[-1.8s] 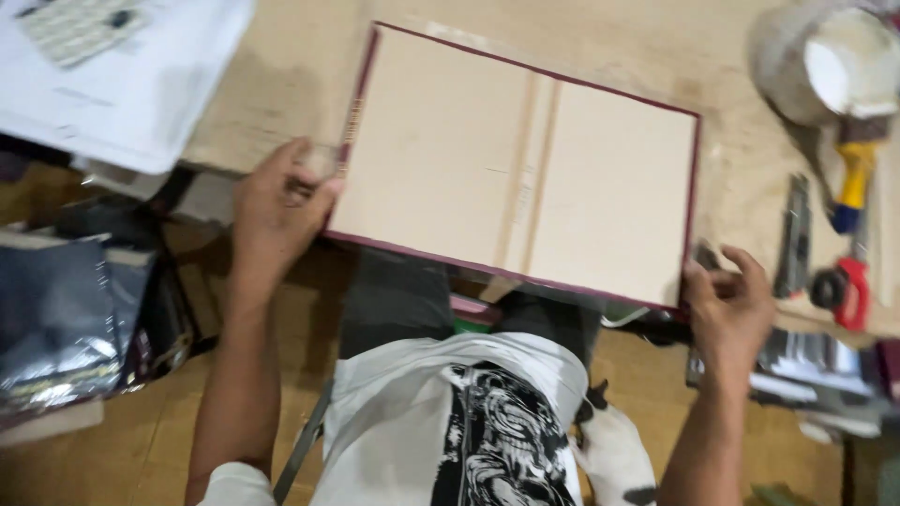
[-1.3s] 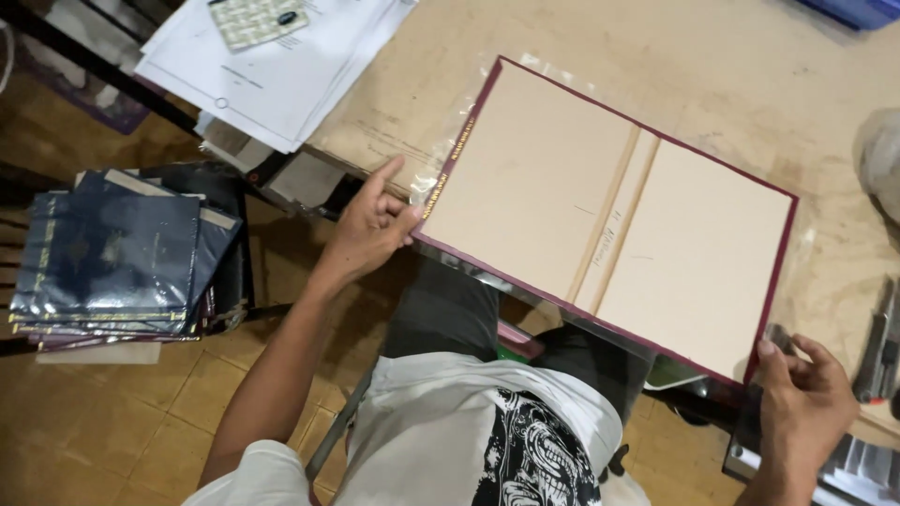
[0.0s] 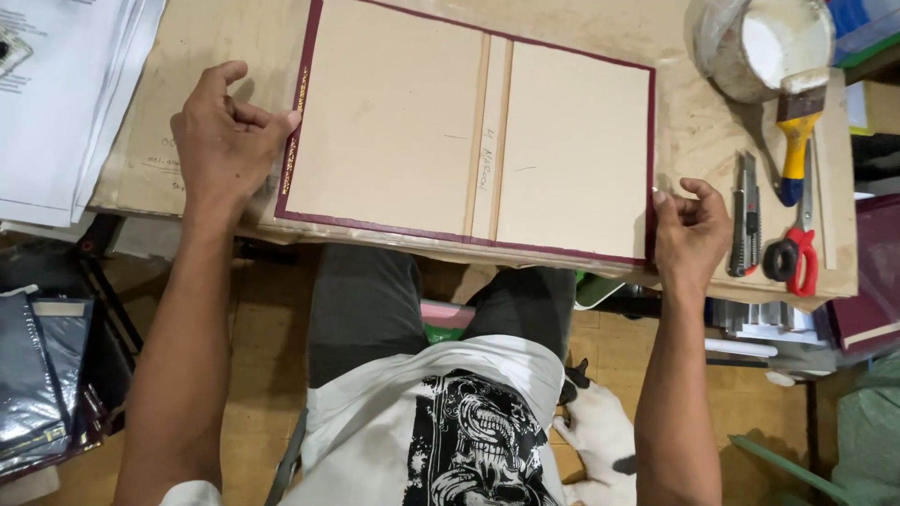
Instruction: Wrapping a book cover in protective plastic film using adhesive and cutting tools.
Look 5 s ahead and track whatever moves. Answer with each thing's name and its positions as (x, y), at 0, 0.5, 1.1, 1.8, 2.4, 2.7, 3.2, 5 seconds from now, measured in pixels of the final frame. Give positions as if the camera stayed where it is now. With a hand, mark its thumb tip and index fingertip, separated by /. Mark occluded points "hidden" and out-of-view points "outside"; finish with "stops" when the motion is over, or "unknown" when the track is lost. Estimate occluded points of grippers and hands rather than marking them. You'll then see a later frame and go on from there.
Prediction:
glue brush with yellow and blue handle: (797, 131) (797, 131) (797, 131) (797, 131) (793, 132) (892, 31) (819, 23) (808, 285)
left hand: (293, 114)/(249, 68) (288, 124)/(251, 83) (281, 138)/(254, 94) (290, 124)/(255, 90) (512, 215)/(508, 157) (516, 225)/(503, 160) (580, 155)/(578, 104) unknown
right hand: (662, 193)/(680, 181) (667, 196)/(681, 187) (674, 208)/(685, 194) (665, 198)/(681, 190) (817, 111)/(809, 120) (853, 31)/(868, 38) (800, 26)/(816, 44) (785, 287)/(798, 287)

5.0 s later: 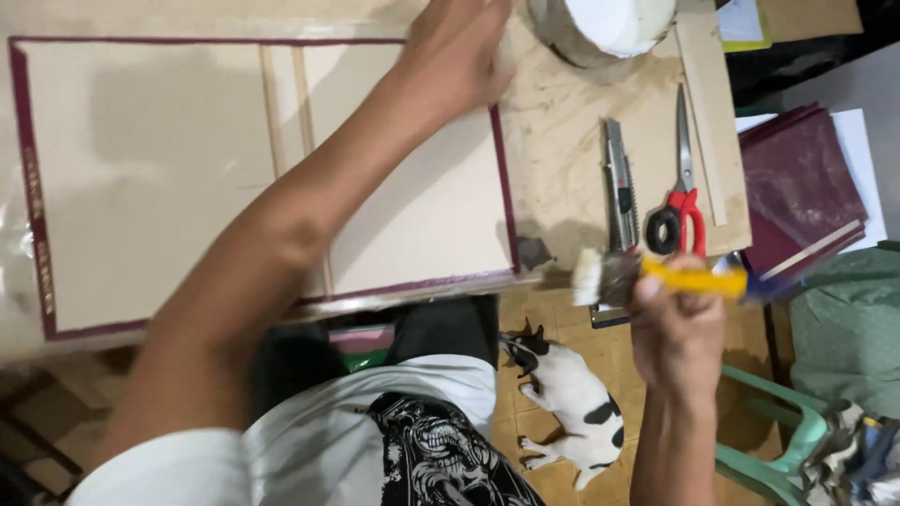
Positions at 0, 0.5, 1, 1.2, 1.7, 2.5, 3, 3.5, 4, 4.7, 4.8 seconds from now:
glue brush with yellow and blue handle: (668, 278) (550, 326) (540, 315) (566, 350) (431, 414) (441, 336) (422, 328) (281, 448) (160, 449) outside (69, 430)
right hand: (646, 283)/(661, 280) (517, 317)/(520, 309) (525, 324)/(521, 311) (516, 327)/(514, 315) (454, 397)/(430, 391) (433, 365)/(434, 326) (409, 342)/(404, 333) (282, 437)/(245, 457) (149, 464)/(155, 454) (60, 500)/outside (43, 440)/(56, 459)

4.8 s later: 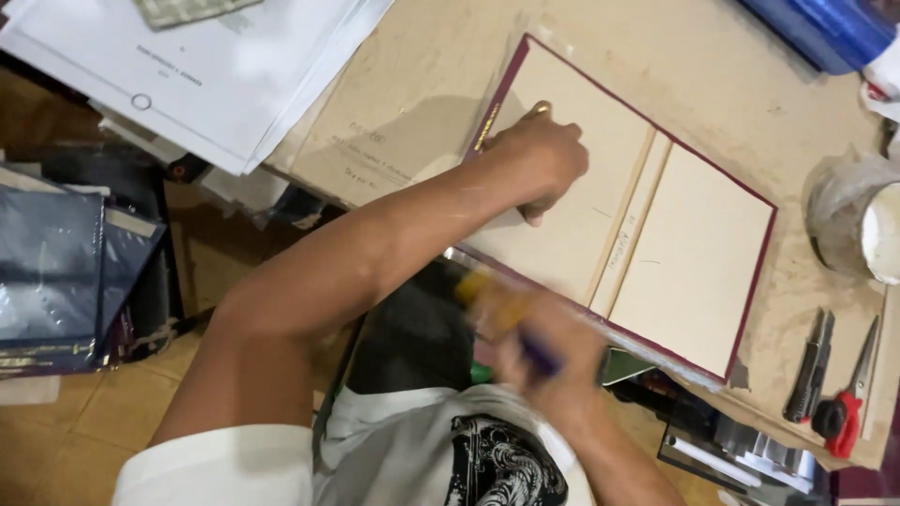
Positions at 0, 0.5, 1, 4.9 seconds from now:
glue brush with yellow and blue handle: (503, 316) (382, 332) (488, 285) hidden
left hand: (530, 229)/(549, 182) (524, 215)/(541, 184) (526, 201)/(558, 187) (153, 320)/(143, 323)
right hand: (512, 316)/(491, 332) (389, 354)/(374, 357) (461, 293)/(470, 263) unknown

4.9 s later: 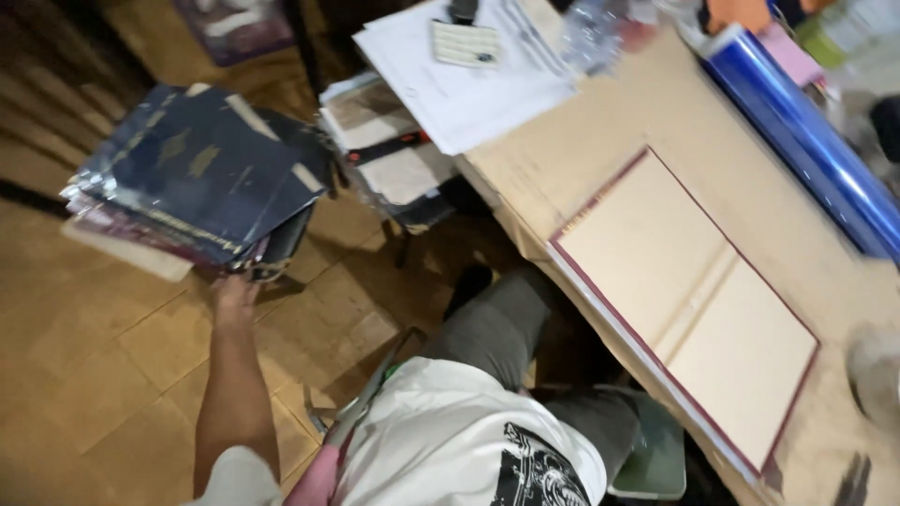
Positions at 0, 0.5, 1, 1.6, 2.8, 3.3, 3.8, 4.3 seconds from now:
glue brush with yellow and blue handle: hidden hidden outside (885, 502) outside stops
left hand: (253, 266)/(240, 266) (266, 276)/(254, 277) (401, 302)/(392, 284) (580, 411)/(598, 408) (685, 389)/(701, 373) (680, 387)/(691, 377) (691, 397)/(704, 366) (704, 379)/(708, 365)

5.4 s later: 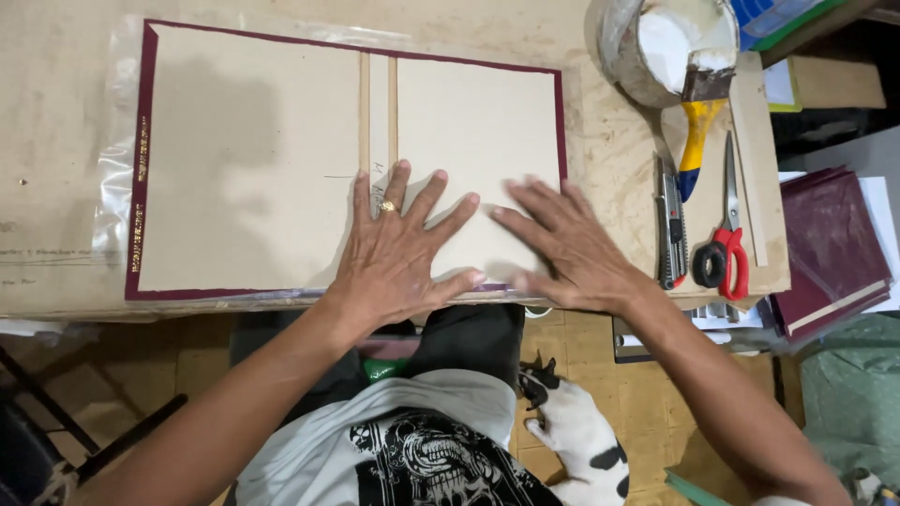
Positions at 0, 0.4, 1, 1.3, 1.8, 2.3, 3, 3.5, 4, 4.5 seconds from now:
left hand: (483, 278)/(471, 202) (486, 275)/(472, 205) (367, 310)/(353, 207) (360, 293)/(357, 208) (316, 309)/(299, 199) (280, 263)/(290, 202) (192, 273)/(197, 208) (144, 284)/(159, 216) (144, 286)/(155, 213) (186, 302)/(154, 215)
right hand: (504, 287)/(488, 215) (518, 286)/(508, 224) (474, 273)/(485, 197) (382, 301)/(377, 212) (386, 263)/(392, 194) (309, 283)/(294, 227) (236, 286)/(233, 224) (233, 294)/(232, 225) (234, 291)/(232, 226) (199, 308)/(216, 218)

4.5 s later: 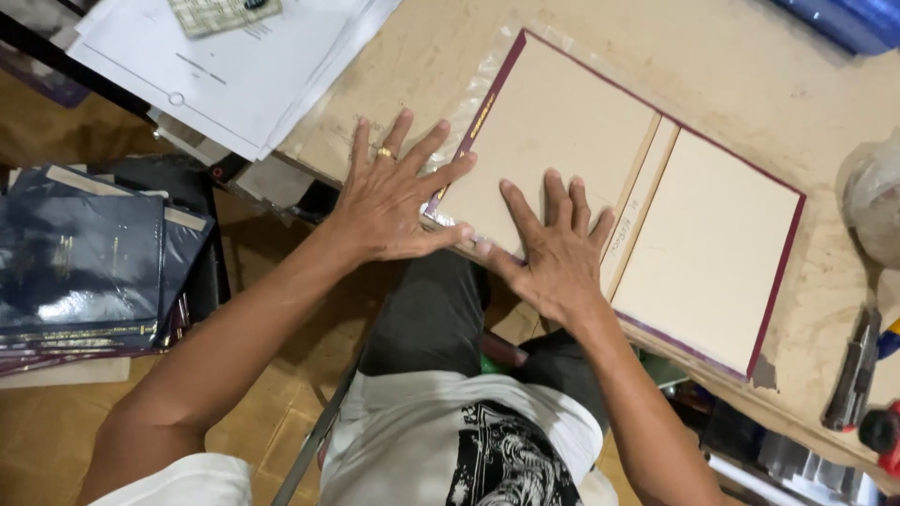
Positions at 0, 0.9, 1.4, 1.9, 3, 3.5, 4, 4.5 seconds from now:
maroon-edged book cover with clear plastic film: (629, 208) (629, 208) (629, 208) (629, 208) (629, 208) (601, 198) (601, 199) (561, 252)
left hand: (469, 235)/(474, 162) (557, 308)/(606, 230) (618, 293)/(625, 219) (590, 299)/(595, 221) (479, 182)/(475, 166) (616, 102)/(599, 63) (601, 79)/(598, 75) (452, 113)/(453, 106)
right hand: (476, 245)/(505, 184) (541, 305)/(567, 239) (733, 308)/(739, 264) (612, 314)/(669, 264) (809, 362)/(835, 333) (607, 407)/(586, 406) (572, 391)/(563, 378) (512, 356)/(482, 373)

